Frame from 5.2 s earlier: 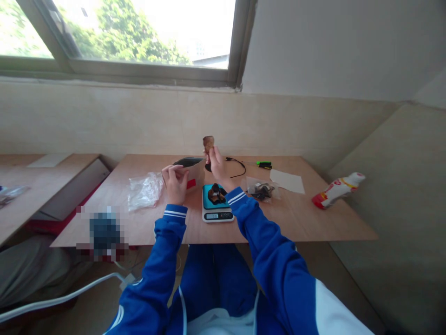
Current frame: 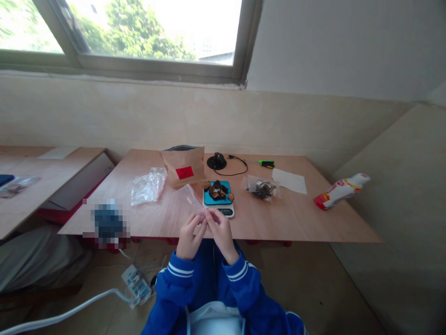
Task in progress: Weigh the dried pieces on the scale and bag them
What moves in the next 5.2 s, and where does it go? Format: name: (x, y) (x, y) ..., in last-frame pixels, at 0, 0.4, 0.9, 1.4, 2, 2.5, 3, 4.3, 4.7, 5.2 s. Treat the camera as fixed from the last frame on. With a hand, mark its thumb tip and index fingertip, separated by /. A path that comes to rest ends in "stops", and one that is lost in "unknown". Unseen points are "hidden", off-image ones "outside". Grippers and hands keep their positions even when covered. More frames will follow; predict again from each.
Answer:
clear zip bag: (193, 202) (195, 191) (172, 191) (191, 188) (194, 186) (201, 187) hidden (188, 193) (186, 195) (190, 195)
heap of dark dried slices: (217, 191) (217, 191) (217, 190) (214, 191) (221, 186) (225, 179) (212, 180) (188, 194) (185, 197) (191, 198)
left hand: (205, 221)/(208, 225) (183, 212)/(185, 224) (179, 206)/(178, 216) (193, 199)/(190, 210) (197, 195)/(190, 191) (200, 192)/(199, 188) unknown
right hand: (205, 212)/(203, 214) (221, 195)/(215, 194) (218, 195)/(223, 180) (209, 196)/(210, 184) (218, 186)/(221, 180) (229, 164)/(229, 168) (213, 170)/(216, 169) (193, 185)/(185, 184) (206, 192)/(206, 180) (209, 186)/(206, 185)

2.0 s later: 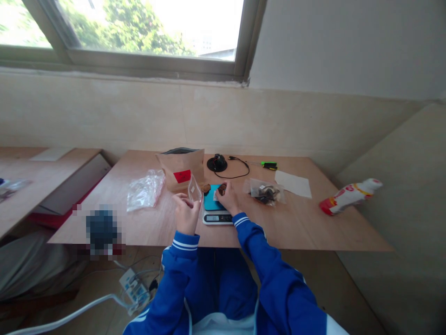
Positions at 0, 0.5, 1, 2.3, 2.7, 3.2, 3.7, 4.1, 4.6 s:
clear zip bag: (193, 192) (201, 193) hidden (187, 200) (184, 202) (189, 202) (195, 201) (195, 198) (200, 197)
heap of dark dried slices: (222, 190) (226, 184) (212, 186) (187, 201) (184, 204) (190, 204) (197, 203) (197, 200) (200, 199)
small bunch of brown and dark dried slices: (206, 189) (206, 189) (206, 189) (206, 189) (209, 191) (209, 193) (212, 180) (198, 193) (199, 194)
left hand: (197, 202)/(189, 198) (199, 199)/(199, 194) unknown
right hand: (218, 191)/(222, 184) (230, 168)/(230, 172) (214, 175)/(217, 174) (192, 192)/(184, 191) (206, 196)/(206, 184) (209, 190)/(206, 189) (214, 170)/(211, 169) (205, 193)/(193, 192) (211, 193)/(208, 186)

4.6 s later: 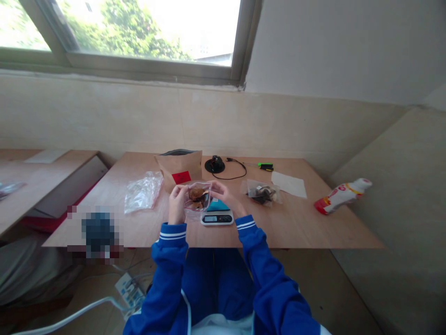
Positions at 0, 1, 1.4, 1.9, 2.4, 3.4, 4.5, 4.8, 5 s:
clear zip bag: (198, 197) (211, 205) (212, 210) (215, 210) (214, 213) (223, 212) (218, 216) stops
heap of dark dried slices: (198, 199) (211, 207) (211, 212) (222, 214) (217, 218) (229, 217) (219, 222) stops
left hand: (189, 186)/(187, 189) (193, 196)/(194, 199) (186, 196)/(190, 204) (196, 198)/(196, 201) (188, 198)/(189, 202) (198, 201)/(197, 202) (217, 208)/(216, 207) stops
right hand: (208, 193)/(206, 187) (225, 203)/(223, 196) (226, 202)/(222, 202) (236, 198)/(235, 197) (226, 208)/(228, 202) (251, 201)/(241, 207) (226, 205)/(222, 209) (221, 204)/(219, 208) (222, 202)/(219, 207)

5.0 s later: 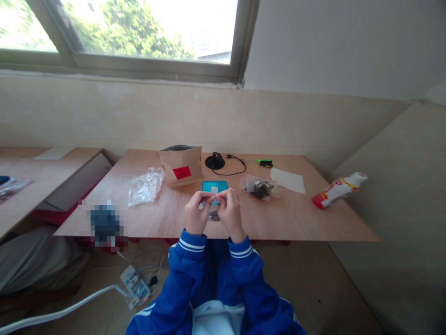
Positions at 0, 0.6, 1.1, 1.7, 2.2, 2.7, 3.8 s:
clear zip bag: (214, 207) (211, 207) (210, 207) (206, 206) (214, 208) (261, 186) hidden
heap of dark dried slices: (214, 212) (212, 213) (212, 211) (206, 208) (220, 213) (264, 187) hidden
smartphone: (105, 223) (105, 223) (105, 223) (105, 223) (105, 223) (101, 215) (106, 216)
left hand: (213, 197)/(213, 198) (209, 198)/(207, 197) (201, 196)/(200, 198) (186, 193)/(189, 197) (190, 193)/(197, 200) (122, 211)/(107, 216) (119, 209)/(92, 212)
right hand: (220, 194)/(217, 199) (214, 198)/(211, 202) (217, 197)/(213, 200) (228, 195)/(224, 199) (239, 191)/(233, 197) (280, 170)/(276, 176) (214, 144)/(210, 143)

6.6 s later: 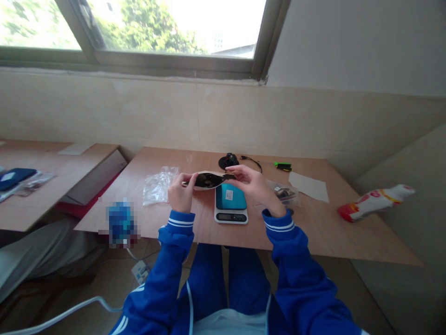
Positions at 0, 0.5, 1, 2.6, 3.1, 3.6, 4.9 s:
kraft paper pouch with red label: (206, 181) (206, 176) (207, 179) (204, 182) (203, 182) (202, 183) (202, 173)
few brown dried slices: (229, 177) (227, 190) (227, 192) hidden hidden hidden (223, 193)
left hand: (196, 175)/(193, 179) (194, 168)/(192, 173) (196, 172)/(193, 176) (201, 179)/(199, 182) (201, 181)/(199, 182) (198, 179)/(195, 181) (192, 157)/(191, 162)
right hand: (229, 183)/(226, 173) (227, 190)/(229, 189) (230, 189)/(233, 188) unknown

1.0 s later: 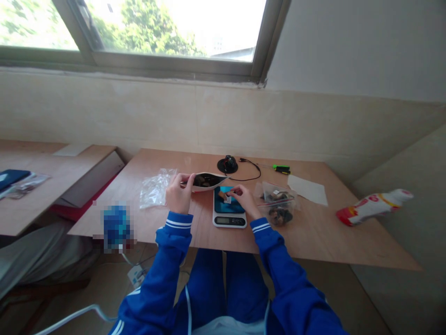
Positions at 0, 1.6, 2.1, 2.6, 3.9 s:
left hand: (194, 175)/(191, 179) (199, 183)/(197, 186) (199, 184)/(197, 186) (196, 183)/(193, 185) (190, 160)/(189, 165)

